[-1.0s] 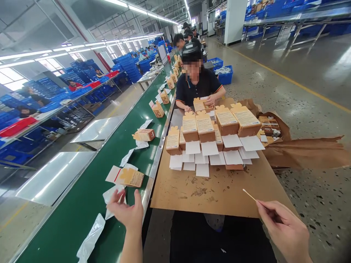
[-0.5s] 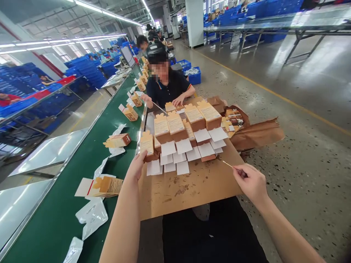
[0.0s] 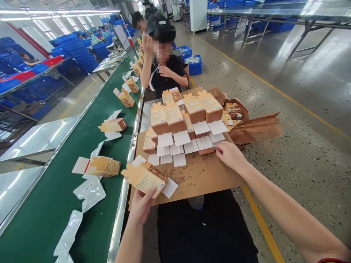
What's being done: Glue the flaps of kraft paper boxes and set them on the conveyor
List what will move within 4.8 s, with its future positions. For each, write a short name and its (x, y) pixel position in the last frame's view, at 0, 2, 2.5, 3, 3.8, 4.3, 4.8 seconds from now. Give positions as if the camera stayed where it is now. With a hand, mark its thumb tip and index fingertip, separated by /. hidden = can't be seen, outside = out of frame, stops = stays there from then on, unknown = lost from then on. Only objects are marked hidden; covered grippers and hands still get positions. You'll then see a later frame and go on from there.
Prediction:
thin wooden glue stick: (216, 148) (197, 179) (222, 176) (230, 166) (222, 159) (180, 191) (195, 182)
kraft paper box: (147, 179) hidden (116, 119) stops
kraft paper box: (149, 142) (149, 142) (149, 142) (139, 152) (153, 175) (154, 176) (161, 185)
right hand: (218, 148)/(219, 155) (201, 180)/(201, 186) (226, 180)/(228, 186) (233, 167)/(232, 173) (224, 163)/(223, 168) (184, 191)/(185, 201) (200, 184)/(197, 191)

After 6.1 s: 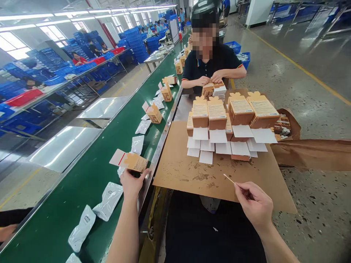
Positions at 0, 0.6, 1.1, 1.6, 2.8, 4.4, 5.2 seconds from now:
thin wooden glue stick: (230, 180) (251, 193) (262, 189) (245, 160) (215, 190) (251, 189) (203, 186)
kraft paper box: (133, 162) (172, 107) stops
kraft paper box: (200, 113) (200, 113) (191, 139) (181, 166) (190, 177) (156, 139) (156, 139)
kraft paper box: (190, 124) (190, 124) (190, 124) (190, 124) (190, 124) (186, 123) (189, 164)
left hand: (147, 170)/(134, 170) (172, 118)/(170, 122) unknown
right hand: (237, 186)/(236, 193) (256, 197)/(253, 204) (269, 196)/(263, 200) (246, 161)/(246, 167) (220, 195)/(216, 203) (258, 196)/(253, 202) (208, 190)/(207, 200)

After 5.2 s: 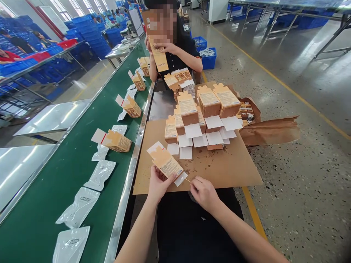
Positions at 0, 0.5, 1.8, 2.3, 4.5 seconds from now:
thin wooden glue stick: (188, 180) (204, 185) (217, 179) (187, 188) (236, 175)
kraft paper box: (167, 164) (173, 173) (135, 104) stops
kraft paper box: (171, 130) (171, 130) hidden (167, 164) (134, 117)
left hand: (176, 173)/(163, 166) (180, 180)/(165, 174) unknown
right hand: (194, 183)/(193, 193) (209, 187)/(207, 196) (222, 180)/(220, 188) (192, 188)/(192, 198) (239, 177)/(237, 183)

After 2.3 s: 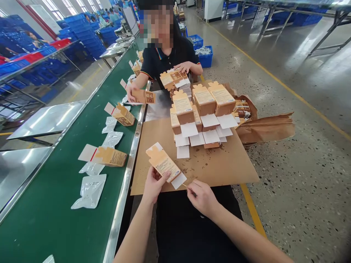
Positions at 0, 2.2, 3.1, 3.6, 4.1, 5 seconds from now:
thin wooden glue stick: (185, 186) (233, 172) (227, 153) (180, 182) (198, 185) (209, 179)
kraft paper box: (163, 164) (127, 117) stops
kraft paper box: hidden (157, 122) (156, 163) (161, 165) (169, 173) (112, 128)
left hand: (170, 171)/(162, 165) (158, 127)/(156, 125) (160, 169)/(154, 164) (166, 171)/(157, 165) (173, 179)/(157, 174) (114, 186)/(81, 201)
right hand: (190, 187)/(190, 197) (237, 174)/(234, 180) (227, 157)/(226, 162) (183, 184)/(183, 192) (204, 187)/(202, 196) (214, 182)/(214, 190)

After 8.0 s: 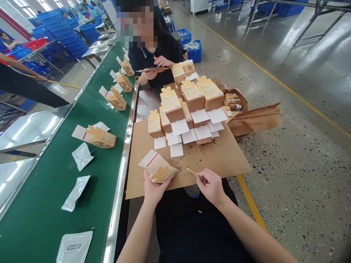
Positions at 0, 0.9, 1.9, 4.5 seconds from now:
thin wooden glue stick: (192, 172) (206, 169) (215, 170) (219, 171)
kraft paper box: (160, 169) hidden (89, 115) (89, 115)
kraft paper box: (155, 124) (155, 124) (151, 127) (81, 168)
right hand: (197, 175)/(195, 181) (210, 171)/(210, 177) (220, 174)/(219, 181) (222, 173)/(223, 179)

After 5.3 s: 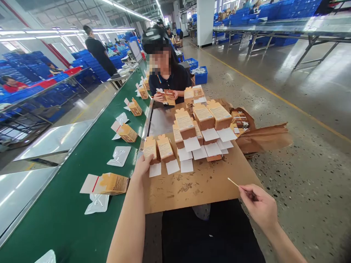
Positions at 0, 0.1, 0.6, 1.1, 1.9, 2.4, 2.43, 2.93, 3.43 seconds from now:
thin wooden glue stick: (235, 183) (234, 177) (223, 155) (198, 196) (209, 196) (213, 195) (214, 195) (218, 191) (221, 189)
kraft paper box: (147, 153) (147, 155) (159, 185) (168, 182) (177, 194) (126, 204) (122, 205) (99, 197) (99, 197)
right hand: (239, 187)/(239, 193) (237, 178)/(237, 185) (226, 158)/(227, 162) (208, 198)/(206, 206) (214, 198)/(213, 207) (218, 198)/(218, 207) (218, 197)/(219, 207) (221, 191)/(223, 200) (228, 192)/(228, 200)

